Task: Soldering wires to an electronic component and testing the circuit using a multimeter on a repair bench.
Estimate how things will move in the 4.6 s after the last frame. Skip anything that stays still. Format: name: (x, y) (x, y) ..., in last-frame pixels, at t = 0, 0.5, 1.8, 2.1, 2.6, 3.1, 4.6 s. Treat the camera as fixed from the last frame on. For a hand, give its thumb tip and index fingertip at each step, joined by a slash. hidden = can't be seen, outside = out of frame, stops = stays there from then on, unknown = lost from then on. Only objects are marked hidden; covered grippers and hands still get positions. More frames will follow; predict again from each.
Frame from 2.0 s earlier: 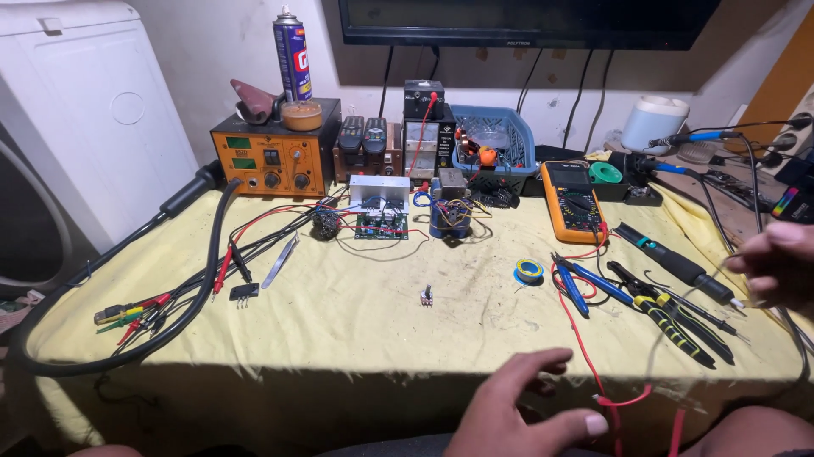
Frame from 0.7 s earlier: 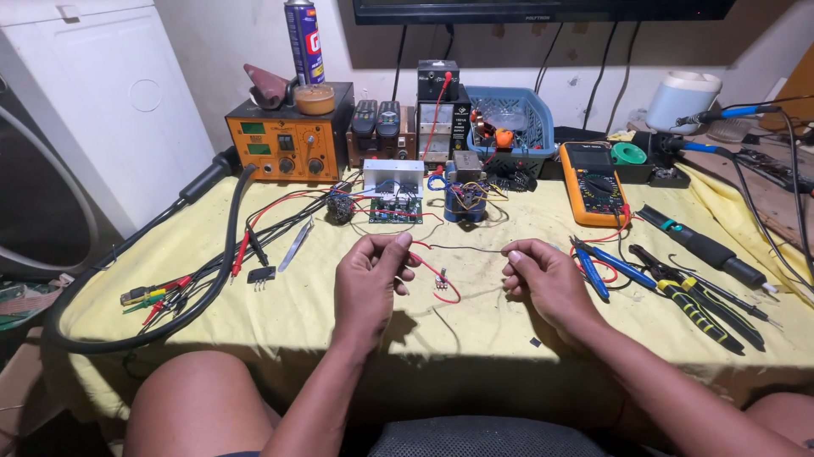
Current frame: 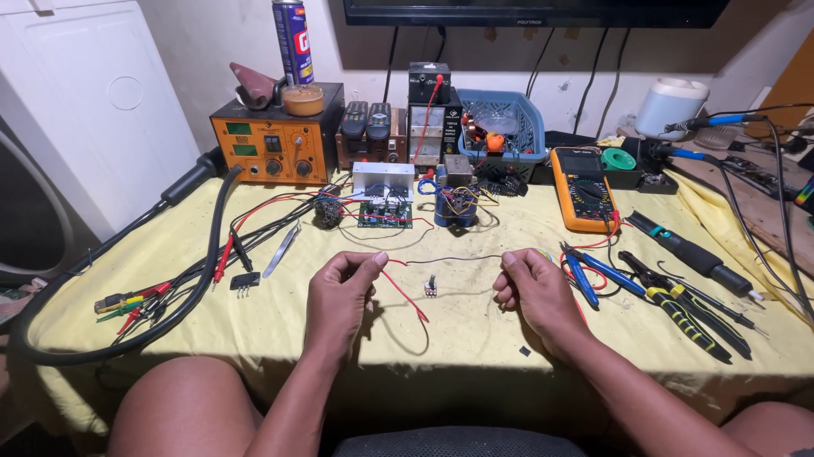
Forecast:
left hand: (384, 261)/(380, 263) (376, 261)/(377, 254) (366, 255)/(363, 252) (366, 257)/(364, 252) (366, 256)/(363, 253) (359, 254)/(359, 255) (356, 256)/(357, 256)
right hand: (505, 254)/(498, 266) (510, 248)/(500, 266) (504, 252)/(497, 274) (501, 252)/(495, 272) (495, 254)/(493, 276) (493, 256)/(492, 276) (491, 263)/(487, 272)

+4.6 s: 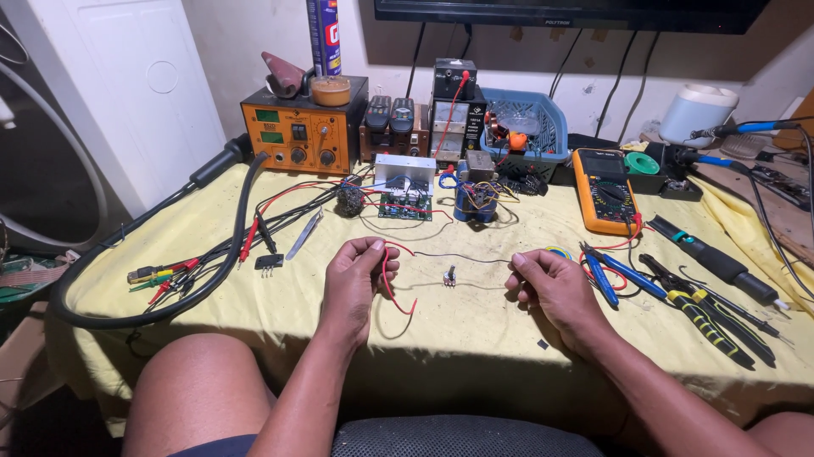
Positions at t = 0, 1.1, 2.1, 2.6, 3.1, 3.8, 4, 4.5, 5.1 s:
right hand: (513, 256)/(508, 265) (508, 260)/(504, 268) (508, 264)/(504, 272) (507, 262)/(503, 269) (511, 264)/(507, 268) (516, 266)/(509, 267) (517, 265)/(509, 267) (519, 267)/(512, 274) (520, 275)/(517, 284)

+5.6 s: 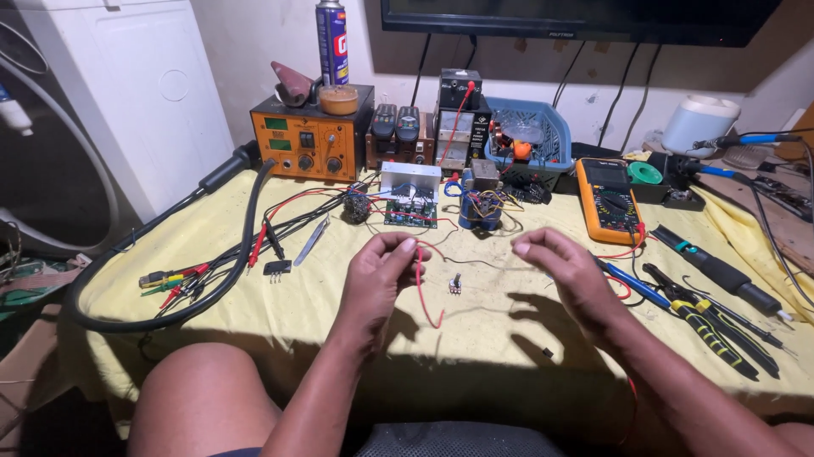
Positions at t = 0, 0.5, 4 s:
joined red and black wire: (430, 249) (494, 245) hidden
left hand: (412, 241)/(414, 239) (473, 225)/(476, 223) outside
right hand: (519, 247)/(511, 244) (493, 271)/(480, 256) (745, 302)/(731, 292)

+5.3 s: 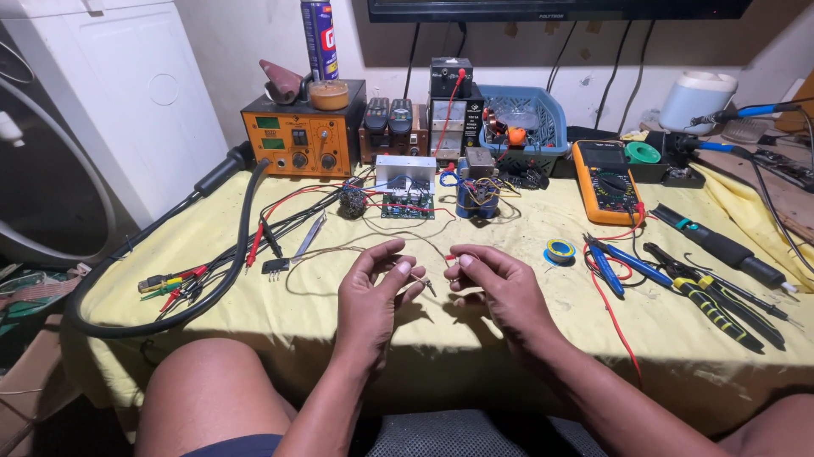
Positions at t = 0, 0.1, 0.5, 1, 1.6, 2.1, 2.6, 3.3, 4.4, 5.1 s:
brown cable with metal plug: (333, 250) (332, 250) (324, 251) (320, 245) (317, 247) stops
left hand: (409, 264)/(402, 242) (406, 264)/(400, 242) (401, 272)/(396, 248) (399, 271)/(394, 256) (443, 288)/(446, 281) (432, 292)/(442, 277) (435, 282)/(441, 276) (434, 288)/(438, 288) (439, 294)/(442, 287) (434, 289)/(434, 287)
right hand: (458, 259)/(449, 249) (452, 263)/(445, 249) (456, 284)/(446, 271) (468, 276)/(460, 263) (475, 273)/(466, 263) (462, 278)/(454, 269) (457, 282)/(448, 275) (446, 291)/(445, 278) (448, 290)/(448, 290) (453, 287)/(447, 279)

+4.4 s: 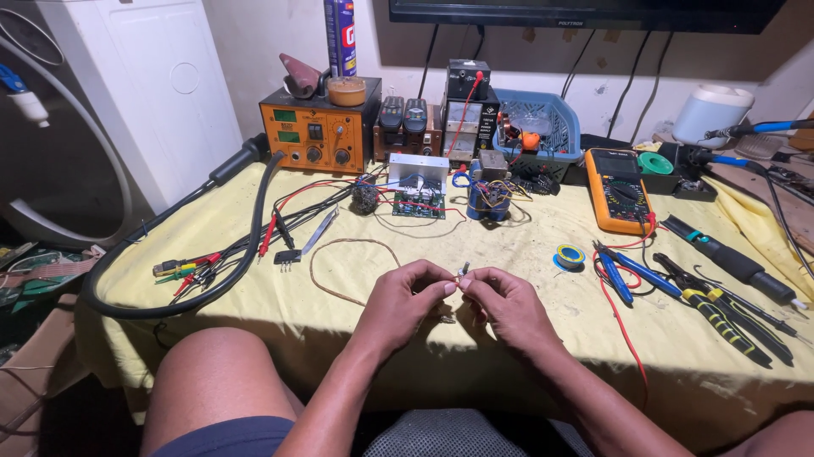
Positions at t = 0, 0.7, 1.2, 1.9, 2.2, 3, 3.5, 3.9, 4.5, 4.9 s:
brown cable with metal plug: (332, 242) (333, 241) (333, 241) (335, 235) (341, 228) (344, 226) (343, 222) (343, 223) (335, 226) (336, 226)
blue-handled soldering iron: (767, 127) (767, 127) (767, 127) (767, 127) (767, 127) (775, 120) outside (636, 251) (565, 288) (561, 290)
short black wire piece: hidden hidden hidden (455, 277) (448, 284) (434, 303) (442, 288) (447, 269) stops
left hand: (454, 289)/(457, 282) (449, 284)/(449, 282) (445, 280)/(445, 280) (440, 272)/(441, 276) (433, 276)/(436, 284) (421, 293)/(422, 291) (427, 278)/(431, 283) (433, 265)/(435, 273) stops
right hand: (462, 286)/(461, 286) (467, 283)/(461, 275) (475, 274)/(467, 270) (589, 206)/(583, 200) (730, 140)/(727, 138) (755, 120)/(757, 126) (800, 91)/(810, 88) (579, 240)/(565, 226) (519, 280)/(507, 264) (515, 283)/(502, 269)

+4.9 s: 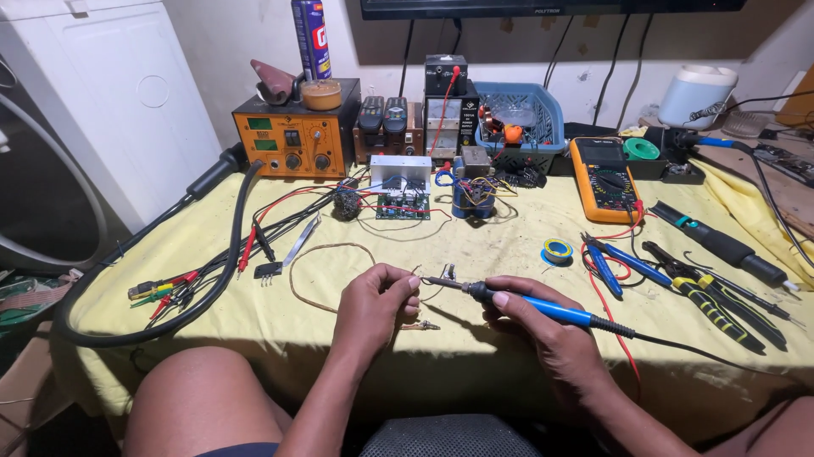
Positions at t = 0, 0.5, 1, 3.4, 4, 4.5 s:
brown cable with metal plug: (315, 248) (314, 247) (315, 245) (317, 221) (298, 240) (296, 243)
blue-handled soldering iron: (541, 306) (541, 306) (557, 298) (724, 93) (747, 95) (747, 95)
short black wire piece: (429, 283) (426, 286) (422, 288) (422, 288) (411, 290) (422, 283)
left hand: (417, 278)/(416, 288) (417, 279)/(417, 288) (406, 268)/(408, 275) (396, 262)/(400, 267) (383, 264)/(390, 271) (385, 265)/(391, 269)
right hand: (498, 296)/(485, 282) (498, 298)/(487, 281) (515, 284)/(505, 264) (701, 87)/(709, 86) (423, 299)/(418, 290) (437, 286)/(437, 291)

